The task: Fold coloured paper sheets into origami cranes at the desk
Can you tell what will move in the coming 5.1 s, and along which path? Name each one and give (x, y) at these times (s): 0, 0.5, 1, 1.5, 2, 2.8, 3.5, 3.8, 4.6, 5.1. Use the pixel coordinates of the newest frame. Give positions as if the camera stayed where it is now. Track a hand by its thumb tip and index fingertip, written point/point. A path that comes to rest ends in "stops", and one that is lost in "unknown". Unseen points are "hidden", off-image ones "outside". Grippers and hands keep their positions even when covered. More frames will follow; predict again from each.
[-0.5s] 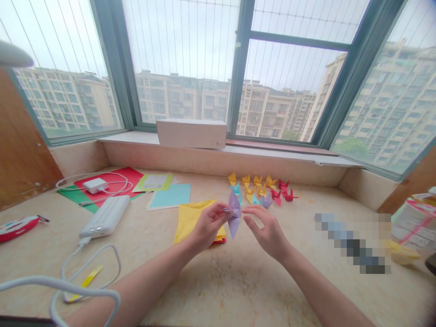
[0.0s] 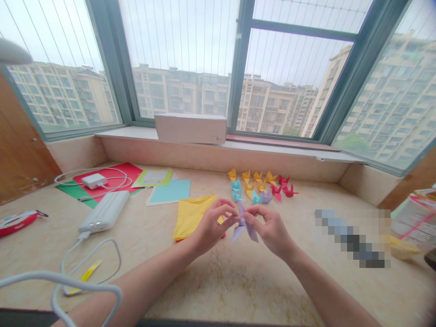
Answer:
light purple origami crane: (243, 223) (250, 212) (252, 213) (253, 212) (246, 211) (240, 214) (240, 221) (240, 222) (232, 204) (237, 206)
left hand: (240, 219)/(238, 219) (238, 217)/(237, 212) (239, 217)/(242, 224) (240, 214)/(231, 226) (243, 226)/(243, 209) (240, 213)/(237, 210) (242, 215)/(238, 208) (243, 218)/(238, 202) (231, 201)/(224, 193) (241, 215)/(227, 189)
right hand: (245, 214)/(243, 216) (255, 203)/(252, 207) (262, 203)/(259, 204) (264, 204)/(261, 206) (251, 206)/(254, 205) (243, 215)/(245, 199) (250, 214)/(256, 215) (248, 218)/(248, 212) (247, 216)/(245, 210) (244, 218)/(244, 220)

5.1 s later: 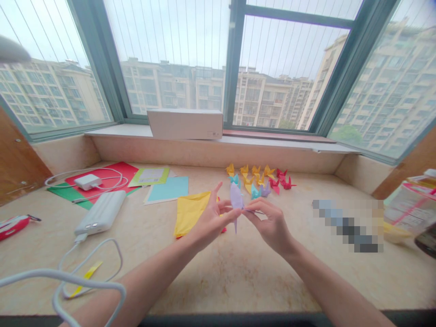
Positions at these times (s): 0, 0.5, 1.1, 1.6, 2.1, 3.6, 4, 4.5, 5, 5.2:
light purple origami crane: (236, 201) (241, 196) (244, 199) (246, 197) (247, 203) (239, 205) (238, 204) (243, 202) (245, 205) (244, 207)
left hand: (241, 209)/(225, 185) (239, 207)/(236, 206) (235, 204)/(235, 206) (235, 212)/(242, 213) (241, 213)/(239, 199) (242, 210)/(238, 211) (244, 212)/(242, 211) (244, 212)/(240, 211) (243, 214)/(241, 212) (241, 213)/(244, 205)
right hand: (244, 212)/(244, 214) (248, 207)/(248, 208) (253, 203)/(253, 205) (248, 209)/(248, 197) (250, 211)/(247, 207) (243, 209)/(245, 207) (242, 213)/(241, 210) (247, 208)/(246, 204) (243, 211)/(243, 206) (246, 210)/(243, 203)

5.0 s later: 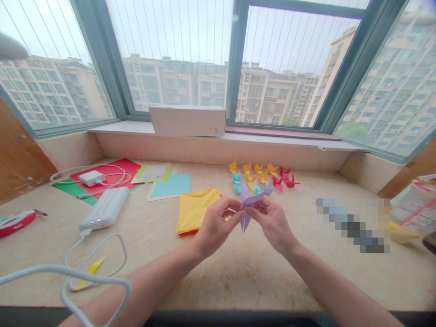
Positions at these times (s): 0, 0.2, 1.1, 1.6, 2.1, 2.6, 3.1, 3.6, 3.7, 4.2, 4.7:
left hand: (246, 212)/(244, 209) (243, 211)/(247, 203) (247, 213)/(241, 213) (240, 203)/(232, 205) (243, 209)/(236, 211) (241, 208)/(241, 209) (242, 212)/(248, 215) (248, 217)/(251, 206) (250, 220)/(252, 205) (241, 206)/(243, 197) (243, 210)/(240, 195)
right hand: (245, 209)/(245, 203) (249, 208)/(245, 201) (250, 210)/(246, 203) (247, 215)/(245, 192) (250, 209)/(245, 213) (250, 209)/(254, 213) (252, 205)/(256, 207) (250, 203)/(253, 202) (251, 203)/(252, 202) (247, 213)/(243, 200) (247, 212)/(242, 198)

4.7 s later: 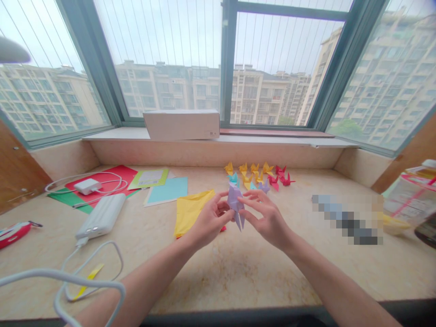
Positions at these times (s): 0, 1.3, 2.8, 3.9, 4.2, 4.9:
light purple origami crane: (236, 204) (249, 213) (238, 207) stops
left hand: (239, 211)/(236, 196) (237, 216)/(245, 212) (236, 213)/(237, 212) (231, 214)/(237, 205) (229, 213)/(235, 202) (234, 216)/(233, 214)
right hand: (242, 212)/(237, 199) (246, 213)/(249, 201) (241, 213)/(243, 191) (240, 213)/(243, 204) (238, 216)/(242, 203) (237, 221)/(239, 210)

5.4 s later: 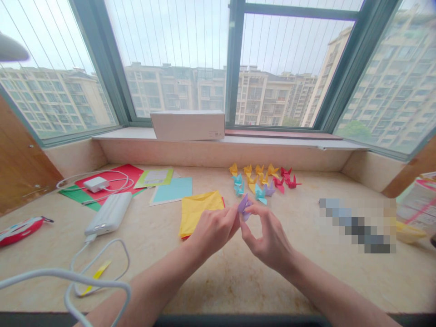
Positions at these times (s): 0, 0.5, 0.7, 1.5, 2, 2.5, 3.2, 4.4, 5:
left hand: (239, 217)/(240, 214) (238, 214)/(238, 212) (235, 213)/(236, 213) (238, 206)/(238, 215) (237, 201)/(233, 200) (241, 207)/(233, 199) (240, 211)/(239, 211) (242, 211)/(245, 212) (247, 215)/(245, 219)
right hand: (245, 225)/(245, 213) (245, 224)/(241, 215) (246, 224)/(238, 215) (253, 205)/(253, 193) (244, 214)/(244, 200) (246, 214)/(244, 197) (248, 212)/(242, 197) (247, 212)/(241, 198) (247, 213)/(243, 212)

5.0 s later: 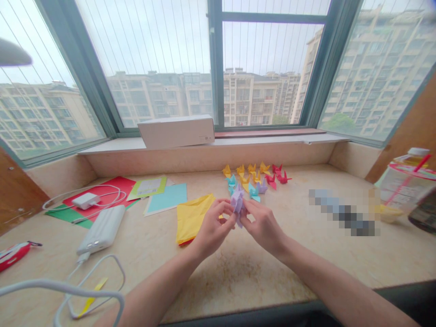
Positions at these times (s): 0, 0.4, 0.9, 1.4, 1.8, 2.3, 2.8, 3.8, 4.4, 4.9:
light purple origami crane: (238, 203) (237, 208) (229, 201) (231, 201) (233, 200) (236, 200) (235, 206) stops
left hand: (241, 215)/(239, 219) (242, 213)/(239, 216) (230, 203)/(235, 203) (232, 203)/(239, 206) (241, 216)/(240, 212) (240, 213)/(242, 204) (234, 212)/(230, 206) (235, 211)/(234, 207) (230, 206)/(234, 209) (240, 213)/(240, 207)
right hand: (241, 213)/(237, 213) (246, 210)/(238, 198) (240, 210)/(233, 202) (239, 213)/(233, 199) (242, 211)/(234, 198) (242, 210)/(234, 198) (239, 214)/(231, 216) (237, 212)/(235, 202) (237, 213)/(237, 199) (237, 211)/(236, 207)

